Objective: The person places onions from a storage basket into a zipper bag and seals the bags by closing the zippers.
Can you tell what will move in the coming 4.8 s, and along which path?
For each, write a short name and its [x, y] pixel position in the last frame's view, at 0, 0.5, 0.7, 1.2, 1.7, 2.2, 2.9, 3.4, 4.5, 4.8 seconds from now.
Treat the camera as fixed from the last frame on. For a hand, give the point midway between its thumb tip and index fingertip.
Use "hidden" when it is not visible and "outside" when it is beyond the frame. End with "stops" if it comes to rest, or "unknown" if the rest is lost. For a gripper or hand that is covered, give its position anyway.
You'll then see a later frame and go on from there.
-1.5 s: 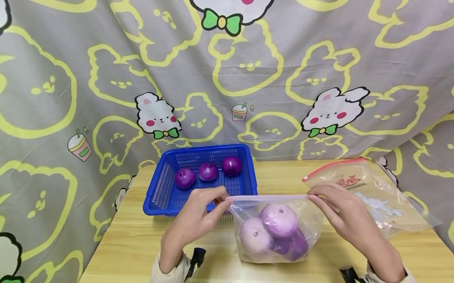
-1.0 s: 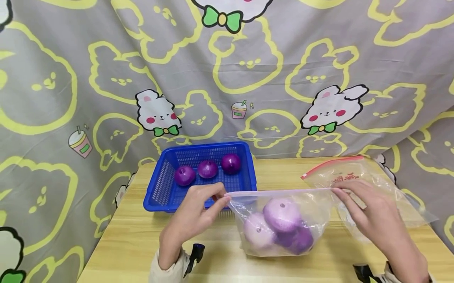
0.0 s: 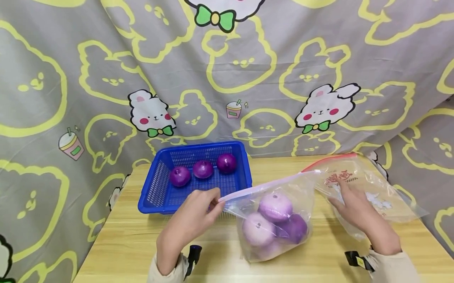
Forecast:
pink-zipper bag of onions: [274, 220] [282, 222] [293, 220] [345, 192] stops
red-zipper printed plastic bag: [365, 192] [362, 190] [362, 182] [378, 147] [253, 223] [247, 235] [282, 218] [298, 203] [295, 212] [290, 215]
left hand: [221, 208] [232, 230] [246, 242] [298, 232] [210, 183] [251, 205] [253, 211] [241, 188] [241, 192] [242, 193]
right hand: [335, 187] [350, 196] [364, 186] [396, 172] [297, 212] [267, 221] [287, 203] [312, 186] [310, 189] [305, 190]

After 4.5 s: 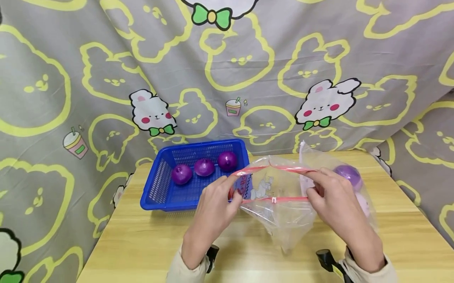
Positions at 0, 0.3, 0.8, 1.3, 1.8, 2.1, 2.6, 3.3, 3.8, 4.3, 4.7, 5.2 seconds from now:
red-zipper printed plastic bag: [278, 200] [276, 206] [276, 205] [273, 208] [276, 210] [276, 210] [277, 212] [277, 215] [278, 218] [280, 217] [279, 216] [277, 215]
purple onion: [182, 174] [182, 174] [182, 174] [182, 174] [182, 174] [182, 174] [182, 174] [184, 174] [187, 181] [186, 181] [189, 177] [195, 176]
left hand: [239, 188] [241, 189] [244, 190] [226, 174] [206, 170] [197, 174] [188, 170] [184, 176] [189, 183] [188, 181] [191, 176] [194, 176]
right hand: [308, 184] [302, 186] [286, 193] [283, 198] [287, 201] [287, 204] stops

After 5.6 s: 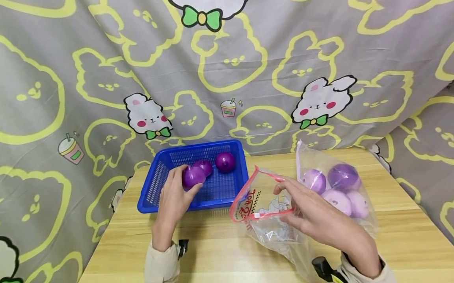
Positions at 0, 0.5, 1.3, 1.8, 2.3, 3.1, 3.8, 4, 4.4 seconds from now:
purple onion: [194, 178] [206, 177] [248, 203] [252, 205] [286, 235] [282, 231] stops
left hand: [194, 176] [206, 176] [247, 204] [254, 204] [250, 206] [253, 219] [228, 192] [222, 185] [213, 178]

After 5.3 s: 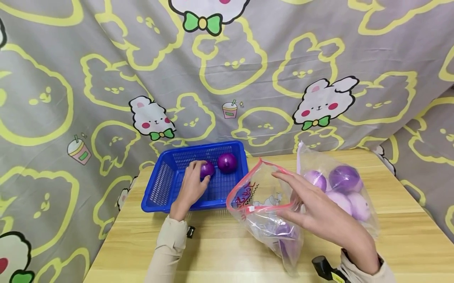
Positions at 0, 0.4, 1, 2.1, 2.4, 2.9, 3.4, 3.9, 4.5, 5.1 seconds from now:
purple onion: [286, 234] [287, 238] [291, 243] [291, 249] [289, 249] [288, 248] stops
purple onion: [206, 169] [206, 170] [207, 173] [206, 177] [205, 178] [205, 181] [204, 179] [212, 179] [226, 195] [245, 202]
left hand: [207, 170] [208, 171] [208, 178] [208, 177] [209, 178] [210, 180] [210, 180] [216, 179] [237, 194] [250, 200]
right hand: [276, 193] [275, 194] [277, 195] [275, 197] [273, 197] [272, 197] [269, 196] [270, 197] [267, 199] [266, 202]

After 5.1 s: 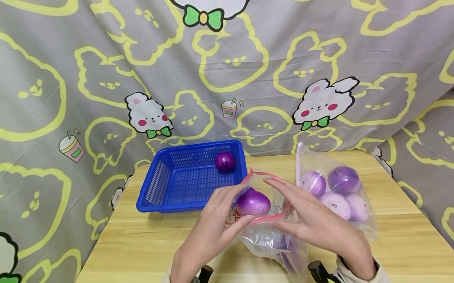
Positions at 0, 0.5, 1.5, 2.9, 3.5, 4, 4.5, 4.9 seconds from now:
red-zipper printed plastic bag: [271, 222] [271, 217] [265, 216] [269, 218] stops
purple onion: [287, 251] [287, 251] [273, 253] [284, 256] [285, 255] stops
purple onion: [253, 204] [280, 230] [268, 223] [280, 226] [280, 223] stops
left hand: [252, 201] [252, 217] [257, 227] [230, 160] [231, 148] [227, 152] [231, 165] [232, 166]
right hand: [268, 203] [276, 194] [280, 210] [285, 211] stops

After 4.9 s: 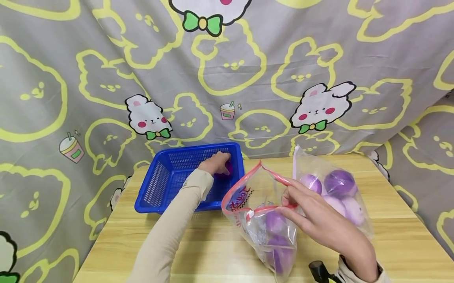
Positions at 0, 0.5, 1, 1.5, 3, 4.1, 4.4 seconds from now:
dark purple onion: [224, 167] [224, 166] [222, 164] [221, 167] [223, 174] [242, 203] [253, 225]
left hand: [230, 168] [231, 164] [230, 161] [227, 164] [225, 174] [246, 197] [243, 203]
right hand: [281, 211] [280, 210] [279, 212] [279, 213] [276, 211] [272, 212] [274, 204]

